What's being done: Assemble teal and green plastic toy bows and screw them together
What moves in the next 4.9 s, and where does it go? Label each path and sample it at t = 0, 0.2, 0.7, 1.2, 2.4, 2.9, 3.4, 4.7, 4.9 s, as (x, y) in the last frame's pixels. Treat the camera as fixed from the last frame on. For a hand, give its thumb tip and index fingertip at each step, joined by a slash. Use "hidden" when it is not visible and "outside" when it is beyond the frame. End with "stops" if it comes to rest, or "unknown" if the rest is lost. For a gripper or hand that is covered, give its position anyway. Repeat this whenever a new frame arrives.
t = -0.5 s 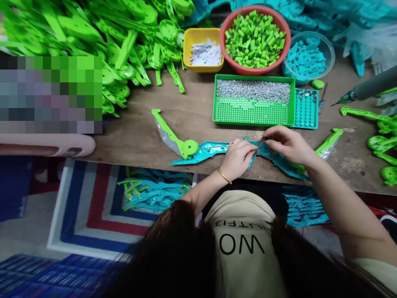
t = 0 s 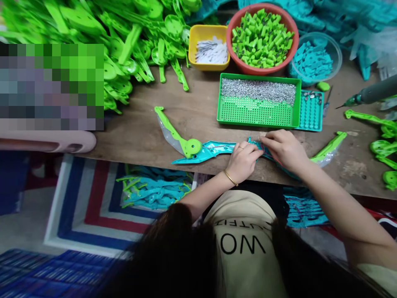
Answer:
right hand: (265, 145)/(258, 140) (262, 146)/(258, 144) (264, 147)/(259, 145) (262, 147)/(258, 146) (265, 167)/(265, 164) (267, 152)/(266, 151) (273, 149)/(271, 146) (272, 150)/(270, 150) (271, 149)/(270, 149)

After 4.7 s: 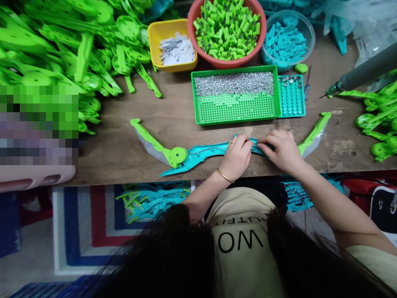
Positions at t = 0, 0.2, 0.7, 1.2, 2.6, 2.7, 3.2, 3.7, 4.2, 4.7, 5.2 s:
right hand: (259, 144)/(258, 144) (258, 144)/(257, 143) (258, 143)/(259, 146) (256, 142)/(258, 146) (277, 155)/(281, 156) (276, 151)/(276, 149) (264, 144)/(260, 133) (260, 145)/(256, 144) (261, 145)/(261, 145) (259, 145)/(258, 146) (257, 144)/(259, 146)

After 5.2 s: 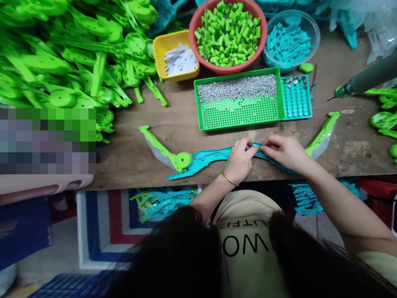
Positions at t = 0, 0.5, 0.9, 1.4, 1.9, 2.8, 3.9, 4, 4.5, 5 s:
left hand: (254, 149)/(258, 151) (253, 150)/(256, 152) (255, 149)/(257, 151) (253, 149)/(256, 151) (253, 149)/(256, 151) (253, 150)/(258, 149) (266, 162)/(268, 152) (266, 163)/(269, 152) (246, 161)/(249, 156) (248, 162)/(251, 154)
right hand: (261, 148)/(263, 150) (262, 147)/(264, 150) (272, 148)/(270, 138) (282, 153)/(283, 151) (282, 158)/(282, 158) (282, 173)/(281, 161) (276, 170)/(274, 159) (276, 170)/(274, 159) (282, 171)/(284, 162) (269, 164)/(269, 158)

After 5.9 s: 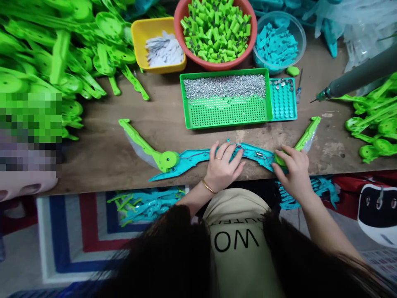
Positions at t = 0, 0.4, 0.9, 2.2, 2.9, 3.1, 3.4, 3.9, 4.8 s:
teal bow body half with wiring: (229, 152) (230, 152) (232, 150) (230, 152) (232, 152) (238, 151) (238, 150) (236, 155) (236, 155)
green bow limb with clear blade: (145, 148) (145, 148) (145, 148) (145, 148) (145, 148) (150, 146) (146, 144) (137, 152) (137, 152)
green bow limb with clear blade: (305, 141) (303, 136) (302, 137) (302, 137) (304, 133) (309, 129) (309, 129) (307, 132) (307, 132)
left hand: (243, 163)/(243, 153) (245, 161)/(244, 151) (244, 162)/(244, 151) (244, 159)/(248, 149) (213, 158)/(214, 149) (201, 162)/(201, 152) (186, 164)/(186, 155) (157, 151)/(154, 139) outside
right hand: (273, 165)/(275, 154) (275, 161)/(272, 158) (249, 155)/(249, 152) (253, 147)/(253, 149) (264, 165)/(271, 145) (270, 161)/(276, 143) (269, 163)/(271, 151) (255, 141)/(250, 129) (194, 10)/(193, 7)

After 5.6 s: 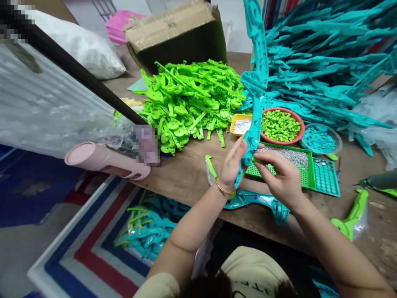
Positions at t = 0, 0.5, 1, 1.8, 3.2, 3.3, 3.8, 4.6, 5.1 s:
teal bow cover half: (256, 83) (251, 80) (248, 131) (244, 208) (260, 220) (249, 201) (219, 199) (312, 189) (311, 185)
small green peg with spring: (254, 156) (247, 163) hidden hidden outside (298, 279) hidden hidden hidden
small green peg with spring: hidden hidden hidden (270, 128) (229, 170) (187, 163) hidden hidden hidden
left hand: (247, 138)/(258, 133) (239, 145)/(249, 134) unknown
right hand: (258, 162)/(253, 158) (250, 167)/(246, 162) (251, 150)/(250, 138) (268, 130)/(265, 130) (251, 183)/(252, 169) (258, 197)/(256, 181) (254, 211)/(248, 174) (338, 227)/(346, 210) (333, 222)/(341, 206)

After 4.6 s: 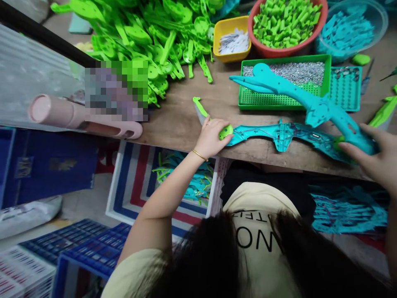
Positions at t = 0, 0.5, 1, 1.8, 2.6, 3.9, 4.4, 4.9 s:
teal bow body half with wiring: (282, 134) (282, 134) (282, 134) (282, 134) (282, 134) (270, 137) (268, 139) (272, 141)
teal bow cover half: (319, 110) (318, 107) (316, 108) (304, 113) (286, 133) (276, 128) (281, 130) (287, 130)
green bow limb with clear blade: (381, 116) (381, 116) (381, 116) (381, 116) hidden outside outside outside
left hand: (233, 136)/(231, 127) (229, 137)/(232, 131) (219, 133)/(219, 126) (223, 139)/(217, 128) (201, 135)/(206, 141) (345, 128)/(325, 130) (355, 143)/(322, 144) (357, 147)/(322, 146)
right hand: (343, 142)/(356, 125) (338, 138)/(351, 123) (340, 138)/(350, 119) (335, 138)/(345, 115) unknown

